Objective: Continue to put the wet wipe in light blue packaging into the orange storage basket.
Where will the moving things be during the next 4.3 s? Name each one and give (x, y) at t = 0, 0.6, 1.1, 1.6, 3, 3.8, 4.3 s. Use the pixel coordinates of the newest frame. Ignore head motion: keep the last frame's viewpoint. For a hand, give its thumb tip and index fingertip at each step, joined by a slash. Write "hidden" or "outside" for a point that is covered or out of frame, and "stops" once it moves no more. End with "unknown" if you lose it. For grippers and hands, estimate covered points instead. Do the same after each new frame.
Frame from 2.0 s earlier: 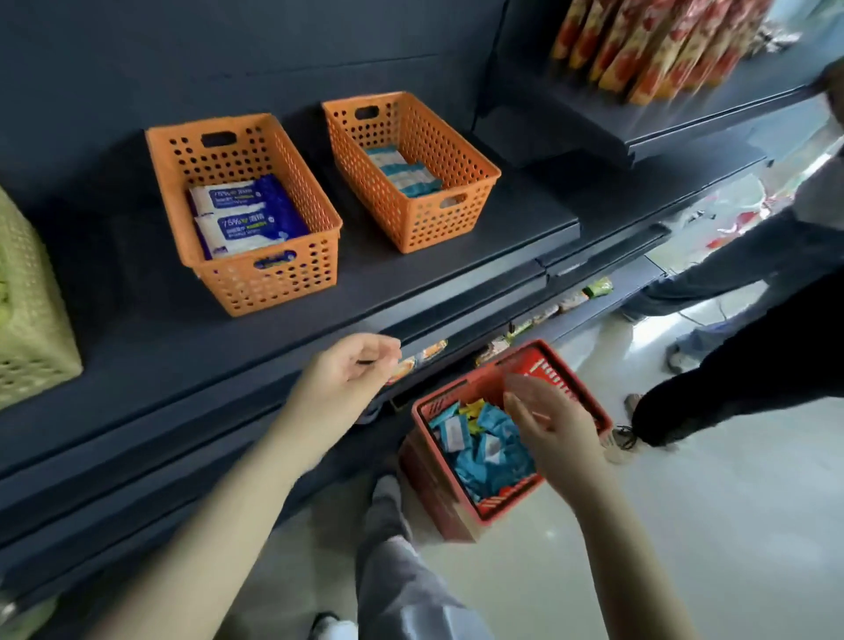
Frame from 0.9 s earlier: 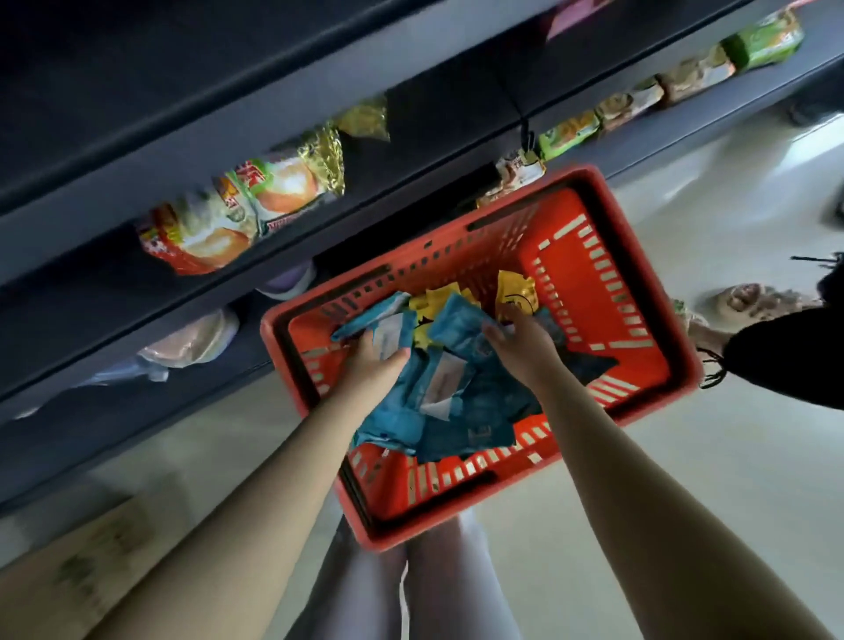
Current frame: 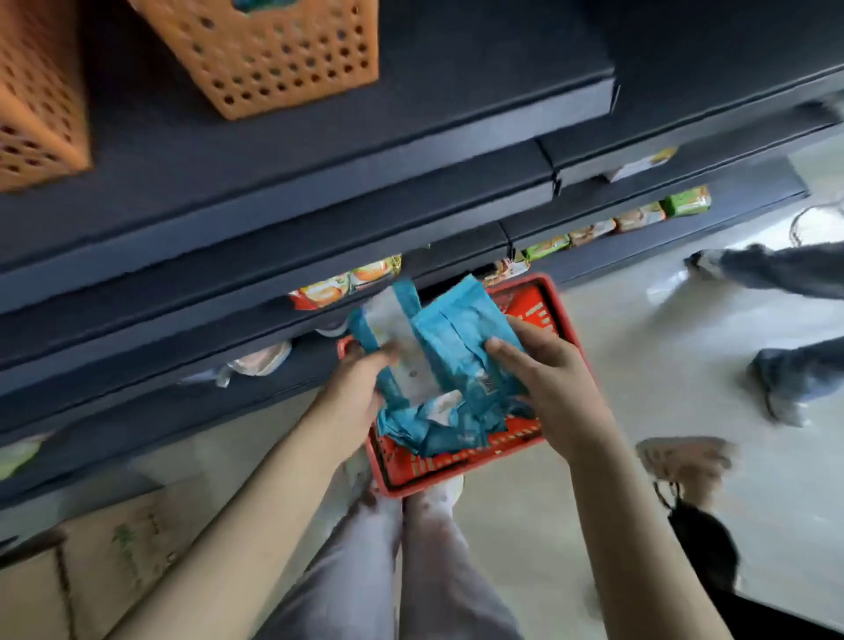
light blue wet wipe pack: (397, 343) outside outside outside outside outside outside
light blue wet wipe pack: (467, 335) outside outside outside outside outside outside
left hand: (403, 348)/(416, 337) outside outside outside outside outside outside
right hand: (488, 345)/(477, 321) outside unknown

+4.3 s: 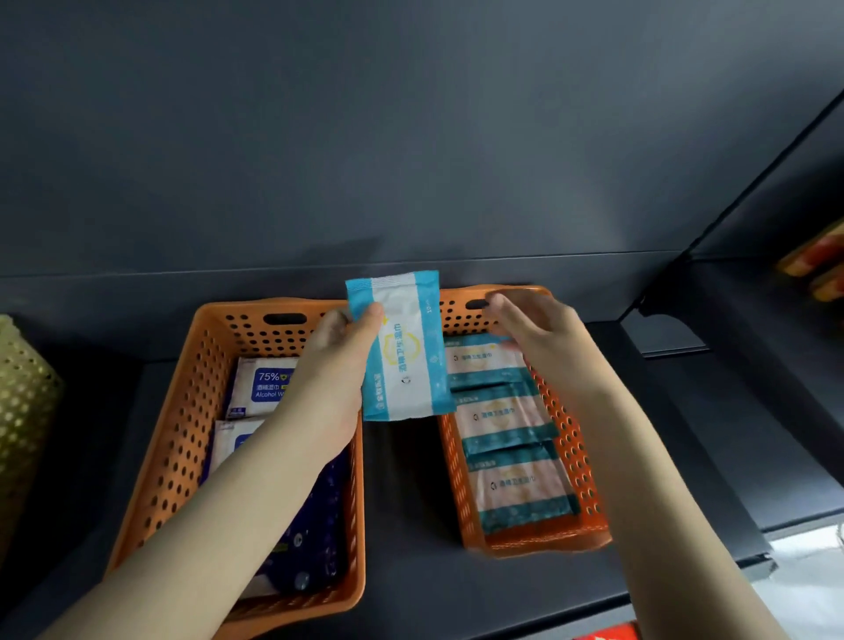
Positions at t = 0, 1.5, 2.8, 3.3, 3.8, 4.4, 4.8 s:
light blue wet wipe pack: (400, 346) (514, 488) (522, 489) stops
left hand: (382, 304)/(390, 309) (464, 411)/(457, 357) outside outside outside outside outside
right hand: (492, 298)/(483, 301) (519, 468)/(514, 432) outside outside outside outside outside

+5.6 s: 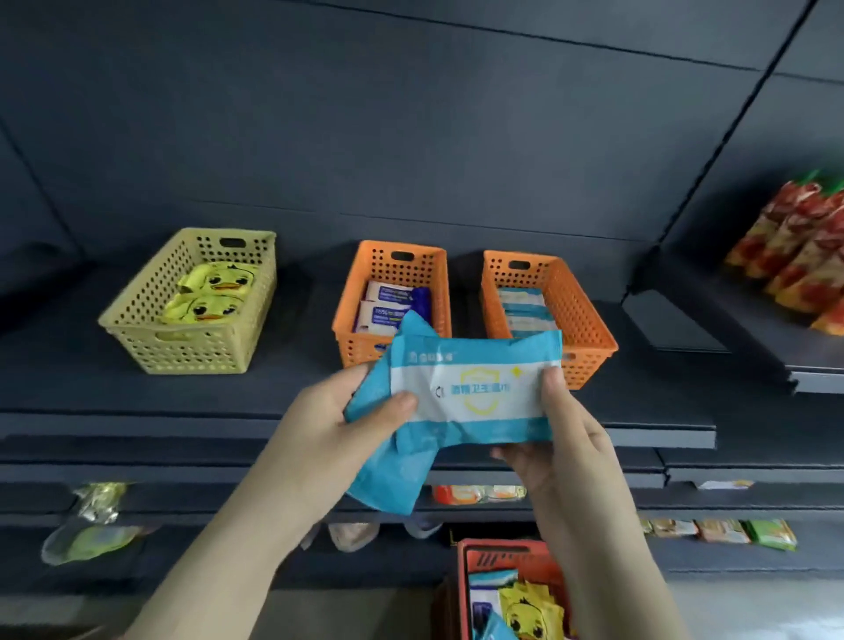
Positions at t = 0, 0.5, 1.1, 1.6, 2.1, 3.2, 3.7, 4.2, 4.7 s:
light blue wet wipe pack: (477, 389) (408, 323) (533, 258) (517, 288) stops
light blue wet wipe pack: (389, 433) (324, 353) (439, 273) (446, 270) (453, 266) (495, 267) (523, 275) (524, 316) (514, 324)
left hand: (421, 393)/(429, 381) (349, 323)/(362, 312) (443, 261)/(445, 255) (447, 258)/(442, 256) (445, 241)/(450, 249) (468, 245)/(472, 248) (488, 264)/(496, 261) (488, 284)/(497, 288) (489, 283)/(496, 289)
right hand: (548, 374)/(494, 380) (472, 310)/(431, 326) (565, 245)/(549, 259) (528, 276)/(531, 283) (514, 253)/(514, 256) (522, 260)/(512, 266) (552, 259)/(540, 265) (532, 304)/(545, 292) (520, 317)/(528, 304)

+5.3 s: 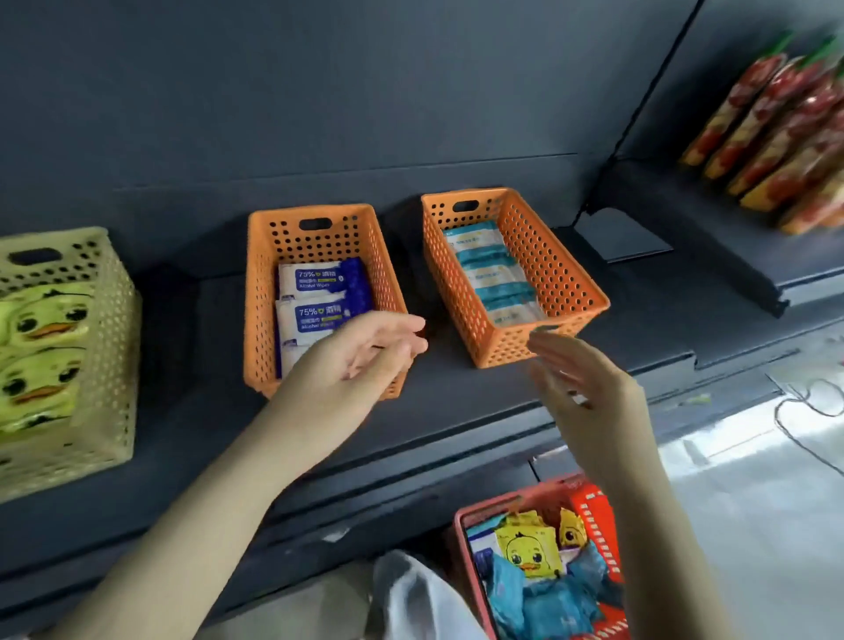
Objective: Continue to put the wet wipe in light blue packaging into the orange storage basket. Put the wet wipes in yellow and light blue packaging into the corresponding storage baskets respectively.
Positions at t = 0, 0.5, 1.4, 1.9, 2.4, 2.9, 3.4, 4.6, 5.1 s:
yellow duck wet wipe pack: (529, 549) (529, 549) (527, 551) (524, 551) (598, 538) (398, 618) (93, 482) outside (11, 423)
light blue wet wipe pack: (506, 591) (506, 591) (506, 589) (505, 587) (523, 587) outside outside outside outside
left hand: (411, 342)/(431, 326) outside (509, 580)/(485, 558) (510, 577)/(495, 570) (521, 580)/(522, 565) outside outside outside outside
right hand: (528, 367)/(525, 343) outside (545, 547)/(553, 544) (534, 548)/(548, 541) (617, 535)/(607, 521) outside/(429, 577) (188, 405)/(165, 434) outside outside/(9, 368)

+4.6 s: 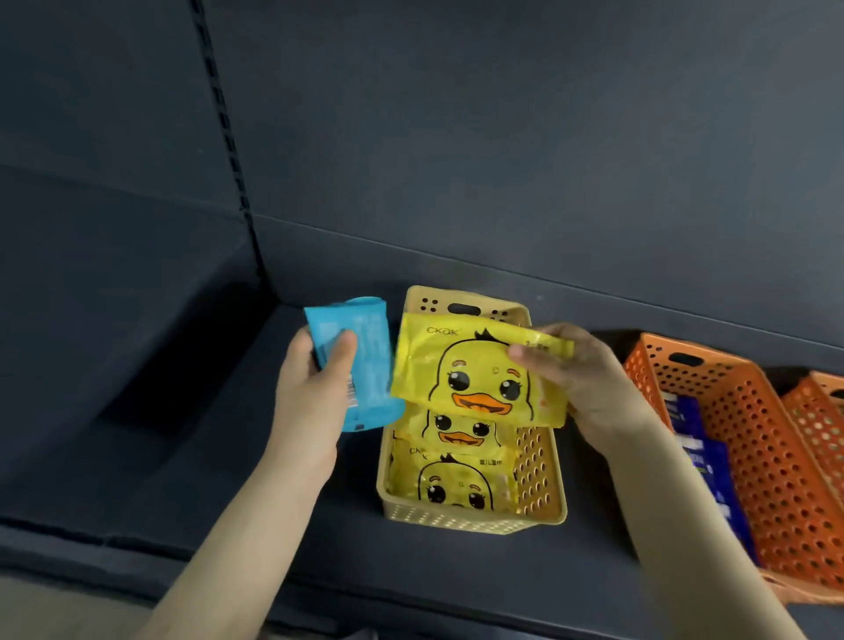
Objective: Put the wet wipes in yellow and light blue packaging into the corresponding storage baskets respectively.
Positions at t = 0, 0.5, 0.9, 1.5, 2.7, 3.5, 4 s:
yellow duck wet wipe pack: (480, 371) (465, 467) (455, 475) (450, 478) (437, 472) stops
light blue wet wipe pack: (356, 363) (408, 362) (400, 343) (391, 352) (372, 358) (631, 381) outside
left hand: (347, 325)/(346, 318) (393, 325)/(394, 319) (379, 319)/(380, 306) (363, 324)/(370, 313) (350, 328)/(361, 320) (685, 341)/(598, 326) outside/(843, 435)
right hand: (508, 355)/(517, 344) (463, 450)/(456, 409) (450, 465)/(431, 421) (434, 459)/(431, 424) (436, 445)/(434, 399) (662, 409)/(655, 411) outside

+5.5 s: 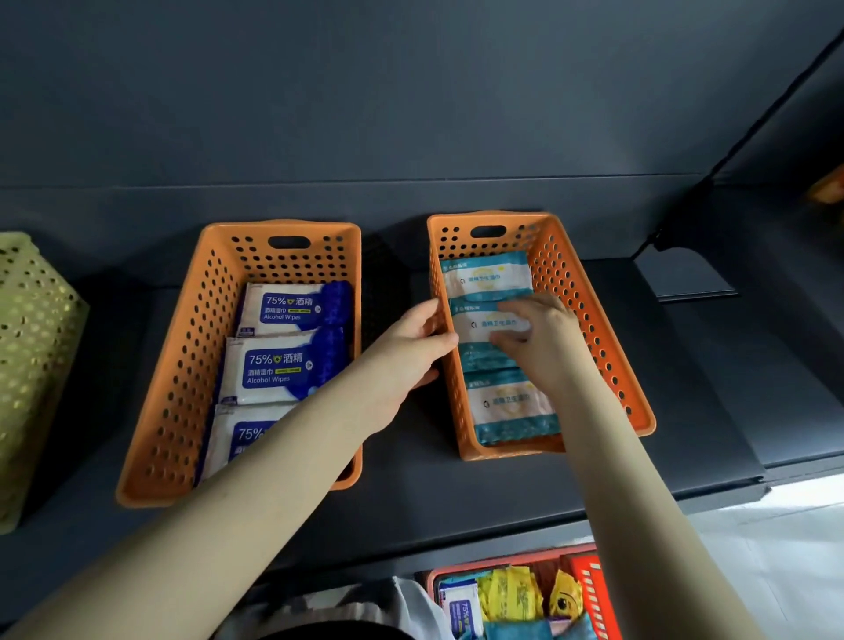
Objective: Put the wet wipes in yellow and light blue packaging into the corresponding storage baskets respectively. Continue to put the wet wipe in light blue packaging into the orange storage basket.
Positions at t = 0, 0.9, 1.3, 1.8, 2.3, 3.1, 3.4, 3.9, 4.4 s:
light blue wet wipe pack: (488, 333) (506, 334) stops
left hand: (455, 336)/(447, 296) outside outside outside outside outside outside outside outside
right hand: (493, 336)/(501, 303) outside outside outside outside outside/(613, 627) outside outside outside

